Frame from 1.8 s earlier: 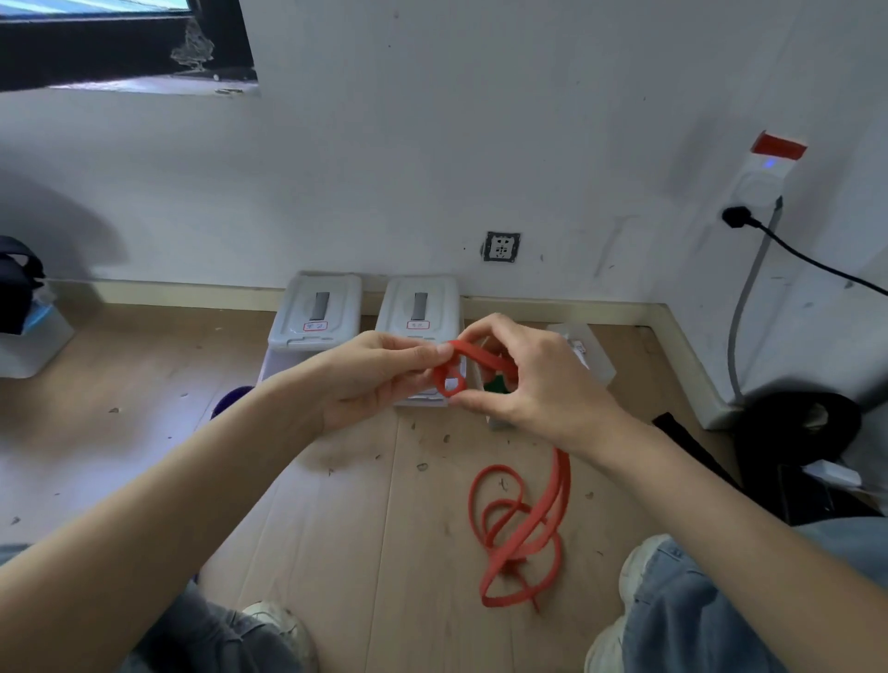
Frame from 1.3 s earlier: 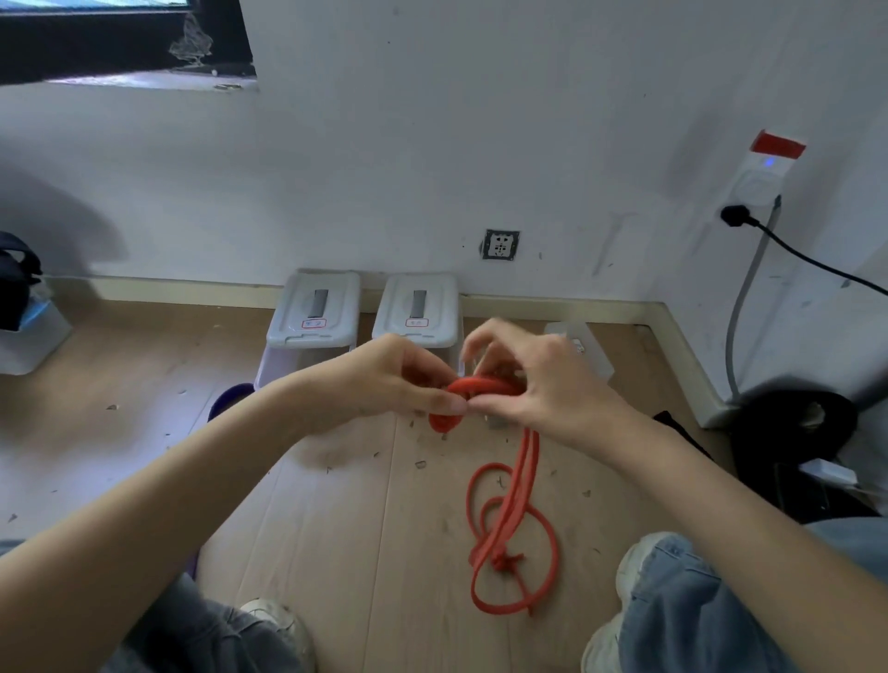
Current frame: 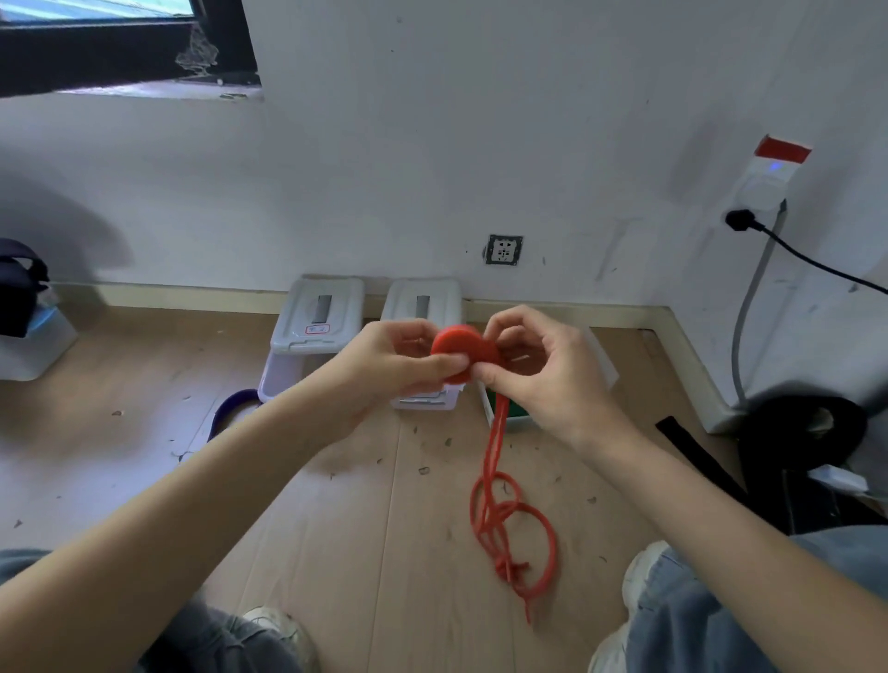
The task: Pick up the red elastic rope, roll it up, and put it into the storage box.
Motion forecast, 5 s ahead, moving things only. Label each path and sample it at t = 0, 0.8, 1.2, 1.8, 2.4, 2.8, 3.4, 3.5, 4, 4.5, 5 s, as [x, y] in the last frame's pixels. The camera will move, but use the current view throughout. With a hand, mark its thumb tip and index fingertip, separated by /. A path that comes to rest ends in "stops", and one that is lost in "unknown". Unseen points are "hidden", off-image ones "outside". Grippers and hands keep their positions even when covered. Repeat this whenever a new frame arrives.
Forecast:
red elastic rope: [465, 354] [450, 394] [452, 337] [441, 320] [434, 334] [438, 319] [457, 335] [455, 325] [438, 335] [462, 358] [446, 354]
left hand: [471, 369]/[463, 363] [460, 412]/[455, 395] [453, 333]/[464, 331] [438, 320]/[439, 316] [447, 331]/[438, 318] [453, 317]/[447, 319] [446, 330]/[459, 325] [446, 330]/[457, 323] [428, 311]/[444, 311] [464, 392]/[472, 365] [454, 384]/[451, 368]
right hand: [463, 369]/[476, 346] [463, 390]/[433, 357] [457, 367]/[482, 341] [483, 354]/[488, 325] [482, 358]/[476, 319] [446, 366]/[471, 356] [497, 350]/[502, 321] [487, 354]/[503, 326] [491, 363]/[495, 335] [493, 344]/[484, 307] [486, 356]/[482, 322]

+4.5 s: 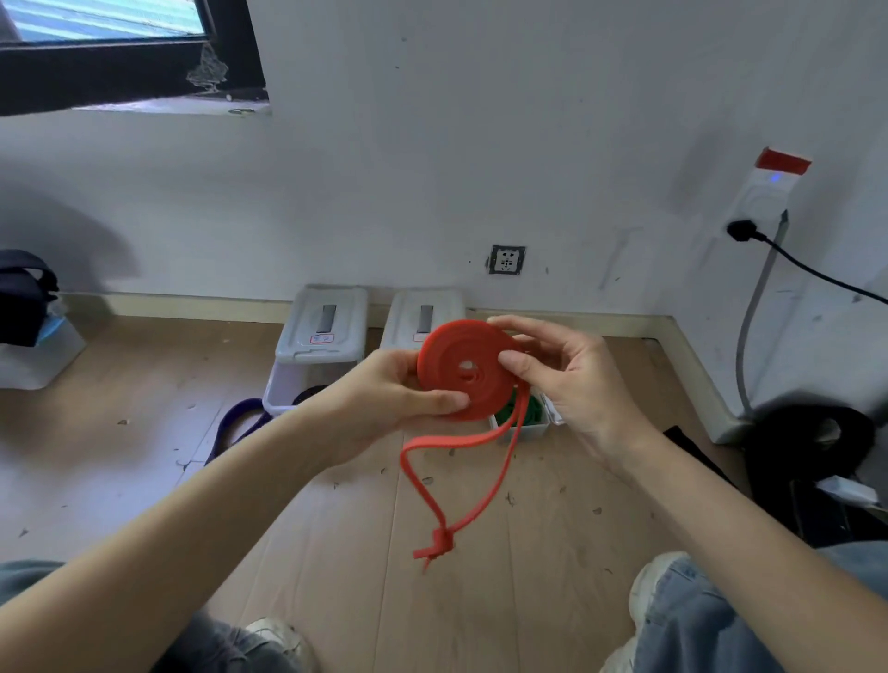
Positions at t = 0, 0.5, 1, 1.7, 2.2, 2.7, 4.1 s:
red elastic rope: [468, 369] [451, 365] [424, 343] [442, 348] [438, 360] [438, 333] [427, 362]
left hand: [469, 403]/[477, 376] [459, 395]/[456, 379] [424, 298]/[431, 312] [439, 303]/[457, 309] [442, 289]/[445, 311] [414, 275]/[431, 297] [438, 293]/[447, 315]
right hand: [497, 355]/[489, 319] [490, 367]/[487, 334] [482, 372]/[489, 360] [476, 355]/[490, 330] [473, 358]/[472, 325] [471, 363]/[489, 330] [467, 383]/[485, 355]

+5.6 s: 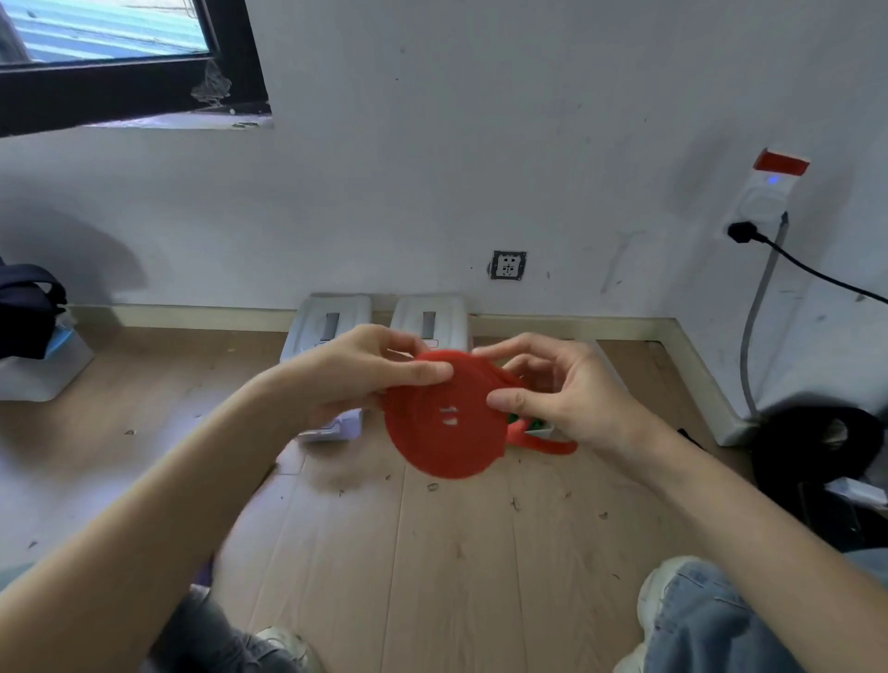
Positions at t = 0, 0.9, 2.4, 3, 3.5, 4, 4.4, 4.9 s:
red elastic rope: [448, 413] [433, 388] [422, 408] [412, 412] [414, 383] [479, 402] [580, 406] [644, 413]
small clear box with white labeled lid: [529, 426] [529, 426] [529, 426] [529, 426] [529, 426] [529, 426] [529, 426] [599, 347]
left hand: [457, 370]/[460, 374] [459, 319]/[458, 335] [458, 352]/[461, 353] [453, 365]/[456, 363] [433, 325]/[432, 339] [488, 358]/[484, 356] [562, 374]/[558, 376] [601, 377]/[581, 386]
right hand: [480, 401]/[472, 359] [486, 373]/[490, 371] [502, 367]/[488, 365] [514, 401]/[539, 379] [467, 411]/[471, 384] [515, 404]/[500, 381] [592, 403]/[598, 386] [655, 411]/[665, 395]

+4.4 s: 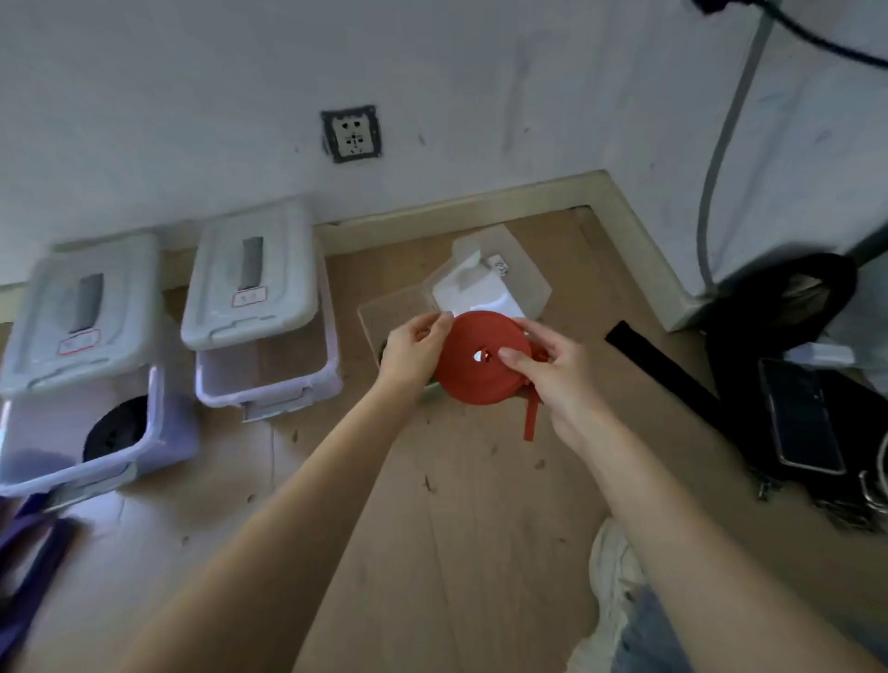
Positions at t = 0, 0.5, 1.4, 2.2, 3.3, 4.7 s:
red elastic rope: [483, 357] [576, 333] [558, 343] [571, 341] [494, 313] [470, 339]
small clear box with white labeled lid: [395, 326] [407, 338] [398, 351] stops
translucent hinged storage box: [506, 271] [506, 271] [508, 271] [507, 292] [507, 309] [500, 322]
left hand: [448, 313]/[447, 313] [511, 295]/[488, 308] [502, 283]/[487, 287] [493, 302]/[483, 303] [466, 342]/[467, 331] [475, 318]/[489, 310]
right hand: [498, 352]/[505, 319] [591, 328]/[602, 301] [573, 339]/[585, 318] [586, 338]/[599, 316] [498, 304]/[506, 280] [483, 342]/[485, 321]

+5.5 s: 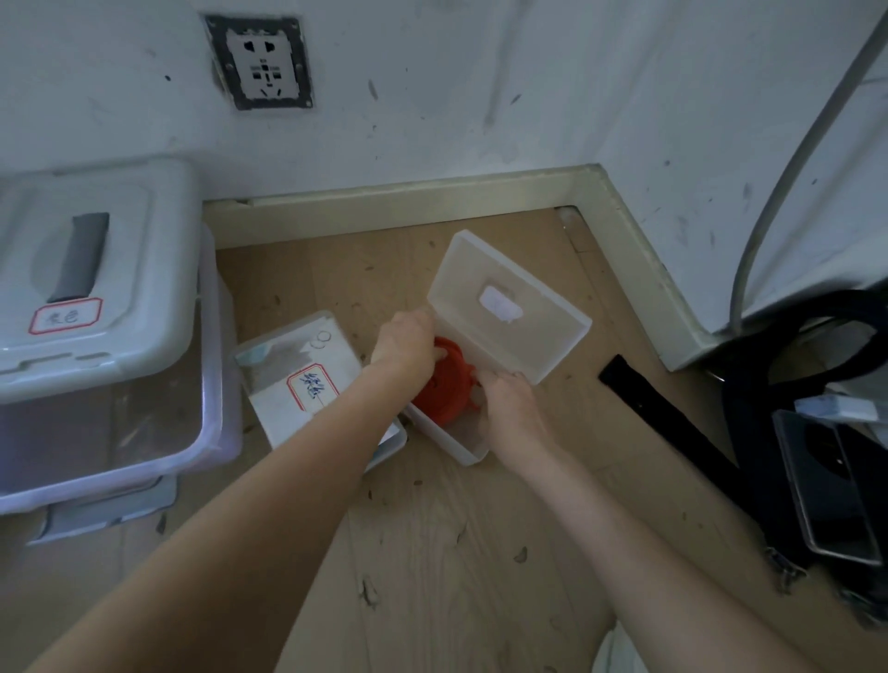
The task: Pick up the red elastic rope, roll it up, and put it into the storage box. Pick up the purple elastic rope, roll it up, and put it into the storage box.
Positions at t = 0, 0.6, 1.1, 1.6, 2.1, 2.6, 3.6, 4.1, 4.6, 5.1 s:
left hand: [439, 343]/[425, 319] outside outside outside unknown
right hand: [493, 408]/[467, 378] [87, 637]/[94, 576] outside outside unknown

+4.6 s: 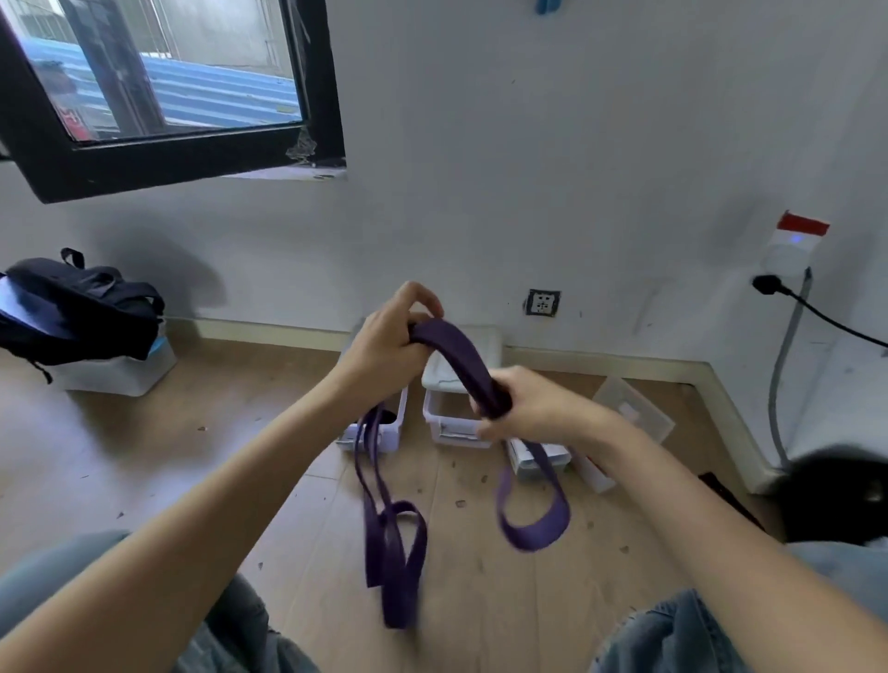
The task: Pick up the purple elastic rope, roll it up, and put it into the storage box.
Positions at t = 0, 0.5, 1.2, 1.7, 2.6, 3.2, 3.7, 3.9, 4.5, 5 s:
purple elastic rope: [447, 347] [461, 468] [447, 443] [512, 503] [490, 465] [500, 473] [477, 474] [452, 470] [469, 450] [457, 386]
left hand: [414, 336]/[436, 312] [478, 439]/[490, 398] [454, 342]/[473, 358] [473, 405]/[465, 391] [467, 389]/[473, 384] [456, 413]/[469, 372] [470, 384]/[474, 368] [463, 359]/[465, 355] [438, 365]/[442, 343] [449, 386]/[445, 361]
right hand: [473, 437]/[476, 422] [471, 414]/[463, 371] [486, 324]/[467, 318] [470, 398]/[464, 366] [459, 396]/[467, 370] [465, 406]/[452, 370] [468, 390]/[475, 370] [452, 389]/[466, 367] [456, 383]/[470, 350] [452, 387]/[449, 345]

